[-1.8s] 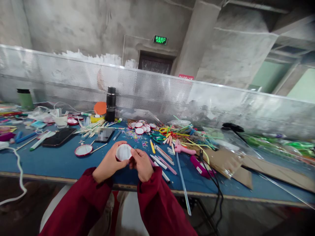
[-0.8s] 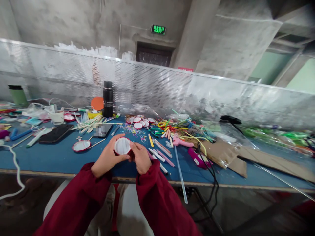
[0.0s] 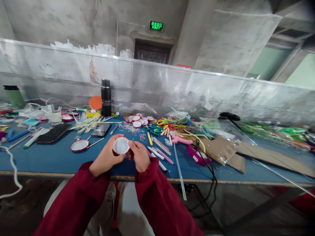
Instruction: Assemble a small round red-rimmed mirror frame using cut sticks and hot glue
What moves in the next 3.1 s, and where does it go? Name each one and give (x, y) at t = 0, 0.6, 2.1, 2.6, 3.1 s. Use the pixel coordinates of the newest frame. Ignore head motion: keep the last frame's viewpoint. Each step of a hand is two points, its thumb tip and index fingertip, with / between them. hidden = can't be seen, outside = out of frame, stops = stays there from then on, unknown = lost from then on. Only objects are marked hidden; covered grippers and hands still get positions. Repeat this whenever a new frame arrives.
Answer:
left hand: (124, 152)/(124, 136) (123, 144)/(122, 136) (116, 138)/(117, 137) (119, 140)/(120, 139) (118, 140)/(119, 138)
right hand: (129, 139)/(129, 150) (128, 140)/(128, 150) (134, 128)/(134, 127) (125, 125)/(126, 122) (125, 124)/(127, 124)

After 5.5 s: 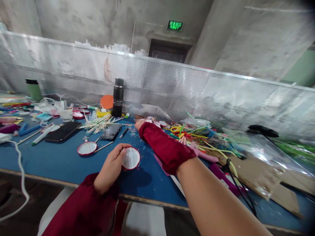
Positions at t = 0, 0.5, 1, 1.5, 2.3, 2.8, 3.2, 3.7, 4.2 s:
round white disc with red rim: (131, 159) (129, 161) (128, 161) (125, 166) (124, 167) (124, 171) (127, 176) (129, 162) (131, 163)
tiny rubber band: hidden hidden hidden hidden (130, 147) (134, 157) (139, 159) (138, 155) (137, 152)
left hand: (128, 148)/(131, 148) (128, 148)/(132, 150) (127, 149)/(131, 151) (127, 144)/(128, 145) (130, 147)/(127, 152) (132, 151)/(129, 157) (137, 155)/(134, 161) (129, 148)/(131, 149) (134, 153)/(134, 156)

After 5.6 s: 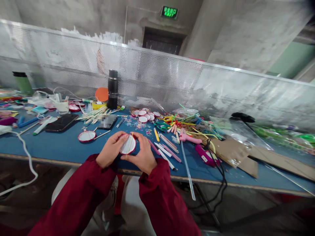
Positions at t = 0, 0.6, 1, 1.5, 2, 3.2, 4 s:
round white disc with red rim: (128, 145) (128, 144) (126, 146) (125, 144) (118, 138) (115, 137) (127, 143)
tiny rubber band: (131, 134) (130, 134) (125, 157) (124, 153) (122, 149) hidden hidden
left hand: (130, 134)/(129, 139) (128, 136)/(128, 137) (133, 140)/(128, 139) (131, 138)/(127, 138) (121, 129)/(117, 130) (116, 127)/(113, 129) (132, 138)/(130, 129)
right hand: (122, 154)/(131, 134) (121, 156)/(130, 135) (120, 157)/(128, 136) (120, 156)/(128, 137) (123, 152)/(119, 150) (130, 152)/(123, 145) (135, 141)/(135, 143)

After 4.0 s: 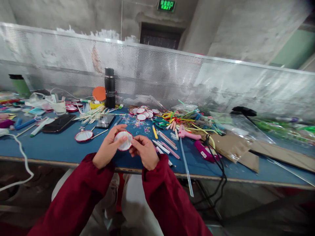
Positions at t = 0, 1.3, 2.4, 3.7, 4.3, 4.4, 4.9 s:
round white disc with red rim: (124, 141) (132, 138) (128, 136) (134, 133) (134, 133) (135, 133) (128, 137)
left hand: (128, 136)/(126, 127) (126, 135)/(127, 129) (127, 127)/(126, 128) (132, 142)/(134, 127) (132, 141)/(133, 125) (132, 141)/(133, 125) (126, 128)/(127, 126)
right hand: (131, 139)/(132, 142) (139, 136)/(139, 138) (134, 135)/(135, 137) (140, 134)/(141, 128) (141, 134)/(140, 129) (141, 134)/(140, 129) (134, 136)/(134, 132)

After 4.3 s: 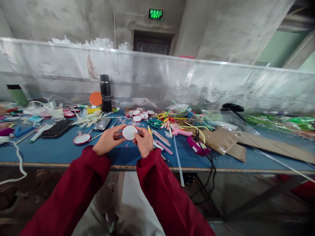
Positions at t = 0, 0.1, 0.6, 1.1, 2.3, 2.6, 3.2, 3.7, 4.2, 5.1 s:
round white disc with red rim: (129, 132) (130, 133) (124, 136) (122, 138) (128, 133) (129, 133) (129, 133) (124, 136) (123, 134) (123, 131)
left hand: (127, 140)/(128, 125) (127, 140)/(128, 125) (121, 128)/(122, 127) (121, 129)/(121, 130) (128, 141)/(128, 125) (128, 141)/(128, 125) (128, 141)/(128, 125) (122, 130)/(122, 125) (126, 135)/(125, 125) (127, 141)/(124, 122)
right hand: (135, 133)/(135, 128) (135, 133)/(135, 129) (129, 135)/(129, 132) (128, 137)/(129, 137) (134, 134)/(135, 128) (134, 133)/(134, 128) (134, 133)/(134, 129) (129, 135)/(129, 134) (130, 133)/(129, 128) (129, 137)/(128, 126)

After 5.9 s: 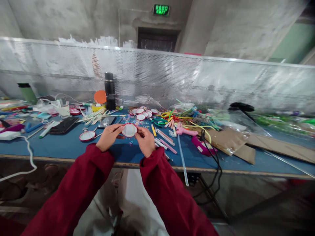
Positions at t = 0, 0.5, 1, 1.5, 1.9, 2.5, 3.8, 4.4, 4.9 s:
round white disc with red rim: (129, 130) (130, 134) (130, 137) (130, 138) (130, 138) (128, 135) (128, 131) (128, 135) (128, 135)
left hand: (125, 126)/(127, 126) (129, 131)/(129, 131) (129, 134)/(125, 137) (130, 135)/(126, 137) (130, 134)/(126, 137) (127, 133)/(129, 128) (128, 133)/(126, 128) stops
right hand: (135, 133)/(134, 128) (138, 129)/(135, 128) (136, 130)/(134, 132) stops

